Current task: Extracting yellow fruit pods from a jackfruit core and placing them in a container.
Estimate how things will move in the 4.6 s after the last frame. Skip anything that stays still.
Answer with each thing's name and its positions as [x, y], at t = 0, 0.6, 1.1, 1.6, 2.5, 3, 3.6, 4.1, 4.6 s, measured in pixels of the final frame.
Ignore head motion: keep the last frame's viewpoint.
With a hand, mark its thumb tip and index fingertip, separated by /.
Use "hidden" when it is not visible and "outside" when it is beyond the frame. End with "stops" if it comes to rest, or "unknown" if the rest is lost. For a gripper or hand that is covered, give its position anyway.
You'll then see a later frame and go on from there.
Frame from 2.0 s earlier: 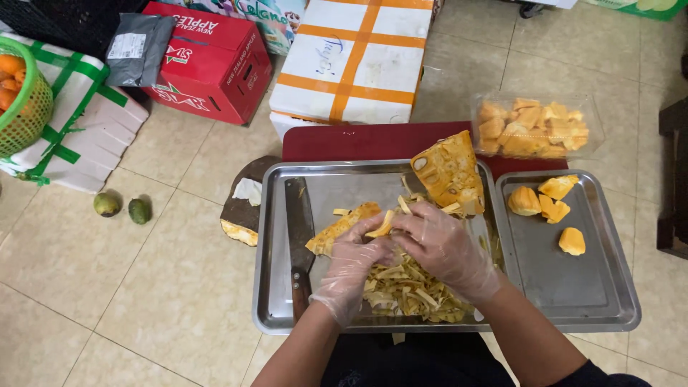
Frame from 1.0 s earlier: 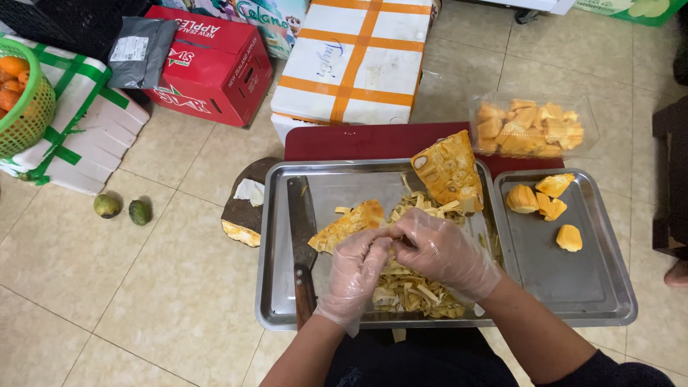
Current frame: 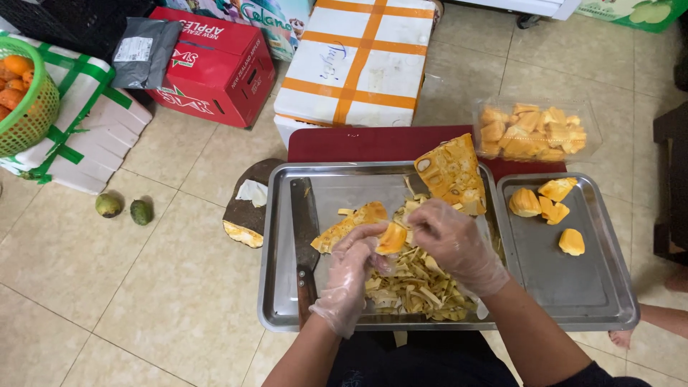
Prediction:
yellow jackfruit pod: [391, 239] [391, 240] [392, 227] [391, 230] [396, 241] [397, 242] [406, 240] [381, 224] [390, 232]
left hand: [375, 238]/[388, 227] [373, 245]/[384, 233] [384, 237]/[382, 207] [394, 246]/[383, 211] [403, 253]/[394, 230] [404, 249]/[396, 226] [407, 247]/[403, 222] [385, 235]/[372, 209] [393, 242]/[384, 217]
right hand: [410, 222]/[412, 226] [423, 227]/[417, 223] [402, 246]/[403, 234] [405, 240]/[408, 235] [418, 255]/[418, 258] [413, 251]/[411, 247] [414, 240]/[410, 245] [410, 237]/[406, 224] [407, 242]/[399, 225]

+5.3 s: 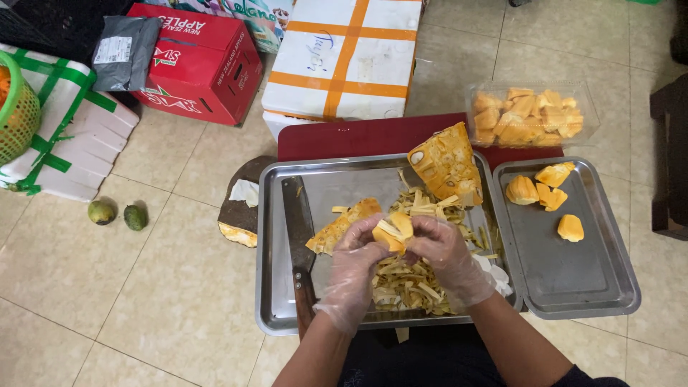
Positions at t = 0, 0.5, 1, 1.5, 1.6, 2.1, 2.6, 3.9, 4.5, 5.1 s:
yellow jackfruit pod: [392, 231] [397, 238] [397, 238] [387, 239] [382, 238] [369, 229] [381, 232] [559, 204] [553, 213] [553, 213]
narrow jackfruit wedge: [341, 225] [341, 225] [341, 225] [341, 225] [341, 225] [341, 225] [341, 225] [382, 217] [364, 225] [340, 229]
left hand: [392, 247]/[383, 219] [395, 246]/[388, 221] [394, 245]/[377, 212] [381, 240]/[350, 212] [374, 236]/[347, 212] [358, 237]/[335, 198] [375, 239]/[348, 203] [366, 239]/[363, 222] [326, 242]/[314, 223] [329, 240]/[320, 225]
right hand: [406, 242]/[395, 230] [407, 241]/[418, 254] [404, 246]/[400, 235] [410, 238]/[410, 231] [414, 238]/[413, 229] [426, 230]/[425, 222] [434, 225]/[429, 220] [561, 207]/[567, 209] [470, 190]/[466, 184] [341, 234]/[374, 202]

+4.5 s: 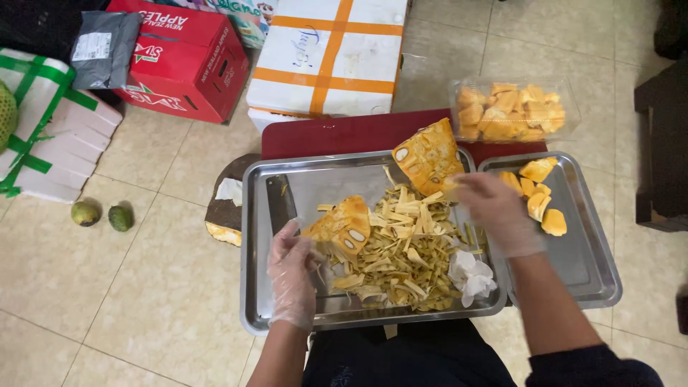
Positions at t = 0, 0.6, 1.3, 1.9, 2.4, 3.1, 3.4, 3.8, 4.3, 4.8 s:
narrow jackfruit wedge: [341, 226] [327, 227] [323, 229] [349, 232] [356, 247] [343, 237] [353, 243] [366, 259] [380, 265] [342, 262]
jackfruit chunk with cut seed: hidden hidden hidden hidden [404, 232] [410, 216] [408, 236] stops
left hand: [310, 241]/[298, 223] [316, 239]/[307, 223] [344, 252]/[308, 217] [367, 242]/[351, 214] [343, 227]/[363, 224] [345, 234]/[333, 213] [371, 246]/[355, 213] [394, 265]/[382, 229] [399, 294]/[368, 207] [355, 258]/[325, 217]
right hand: [454, 187]/[451, 181] [326, 233]/[360, 200] [340, 245]/[366, 197] [368, 252]/[377, 191] [418, 255]/[389, 180] [392, 248]/[410, 188] [380, 226]/[376, 168] [382, 230]/[369, 208] [401, 208]/[380, 202] [403, 202]/[420, 183]

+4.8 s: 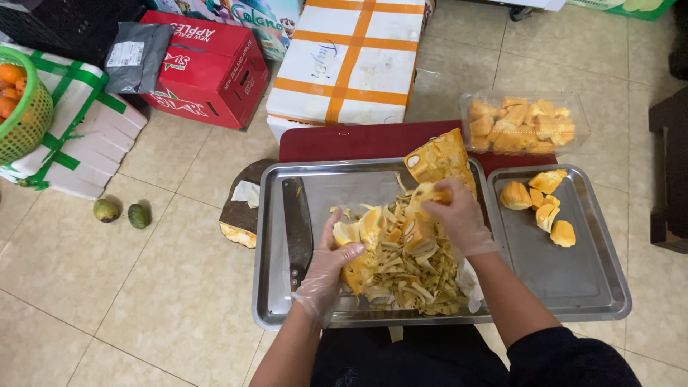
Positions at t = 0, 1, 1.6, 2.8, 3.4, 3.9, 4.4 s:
narrow jackfruit wedge: [358, 249] [371, 235] [332, 235] [367, 226] [332, 216] [344, 215] [352, 214]
round pale jackfruit pod: [432, 196] [364, 181] stops
fibrous jackfruit pod: hidden [394, 206] [400, 191] hidden [384, 194] [384, 194] hidden
pale jackfruit fibre clump: hidden hidden hidden [375, 197] [402, 167] [397, 168] [392, 168]
left hand: [367, 254]/[339, 216] [365, 222]/[360, 197] [313, 225]/[314, 202] [371, 253]/[364, 213] [334, 225]/[328, 213] [332, 215]/[335, 210] [353, 211]/[345, 208]
right hand: [414, 205]/[432, 187] [393, 182]/[381, 184] [392, 203]/[397, 163] [373, 172]/[359, 190] [397, 167]/[411, 156] [370, 179]/[375, 165] [353, 226]/[351, 193]

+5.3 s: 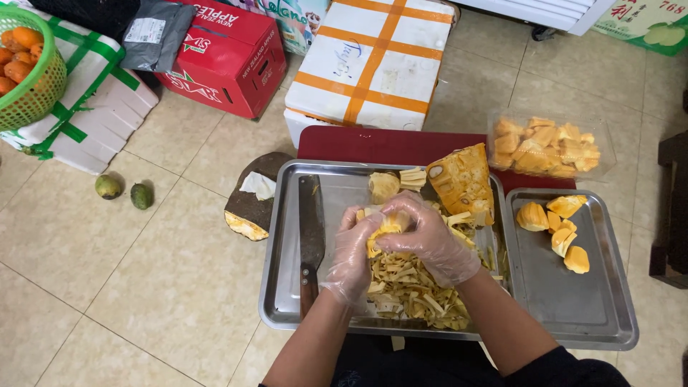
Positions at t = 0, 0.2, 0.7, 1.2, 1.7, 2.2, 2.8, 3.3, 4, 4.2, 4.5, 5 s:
jackfruit pod with pale strands: hidden hidden [424, 201] [405, 197] stops
ridged yellow jackfruit pod: hidden hidden [351, 247] [354, 238] [362, 232] [389, 244] [408, 275] [403, 270] [405, 263] [401, 256] [403, 254] [400, 264]
left hand: [382, 214]/[375, 213] [381, 214]/[375, 213] [340, 223]/[372, 233] [340, 223]/[349, 214] [347, 212]/[371, 210] [397, 262]/[392, 229] [417, 313]/[392, 222] [419, 302]/[390, 215] [423, 294]/[380, 211] [393, 257]/[396, 217] [391, 257]/[396, 225] [408, 274]/[409, 232]
right hand: [375, 248]/[383, 215] [379, 243]/[383, 212] [440, 180]/[412, 186] [391, 184]/[403, 168] [373, 227]/[364, 217] [395, 236]/[394, 233] [420, 227]/[421, 221] [424, 259]/[423, 252] [436, 236]/[450, 246] [436, 255]/[425, 243] [425, 256]/[429, 263] [417, 257]/[408, 250]

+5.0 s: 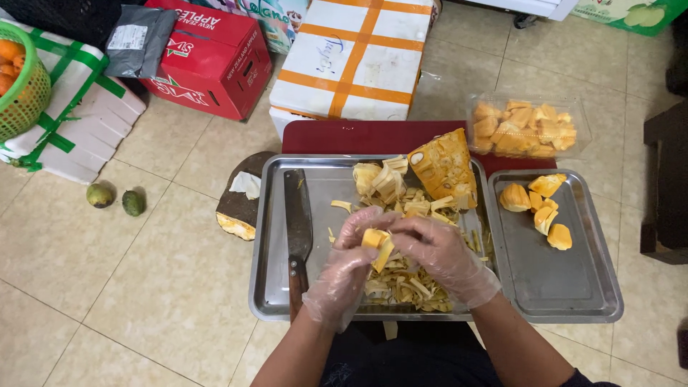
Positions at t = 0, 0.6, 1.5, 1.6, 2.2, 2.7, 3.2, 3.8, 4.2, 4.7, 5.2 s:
ridged yellow jackfruit pod: [377, 246] [382, 252] [367, 241] [365, 237] [371, 223] [371, 225] [367, 229] [377, 240] stops
left hand: [382, 254]/[382, 214] [389, 268]/[384, 209] [354, 231]/[366, 206] [352, 226]/[363, 208] [344, 219]/[360, 210] [346, 220]/[353, 211] [382, 236]/[357, 212] [366, 230]/[381, 220] [362, 222]/[372, 223] [383, 226]/[376, 224] [390, 225]/[376, 226]
right hand: [394, 240]/[387, 234] [394, 249]/[398, 244] [427, 226]/[416, 215] [416, 223]/[415, 215] [378, 238]/[389, 233] [381, 240]/[388, 237] [398, 241]/[400, 243] [414, 224]/[432, 234] [393, 237]/[396, 232] [390, 245]/[394, 245] [394, 242]/[401, 244]

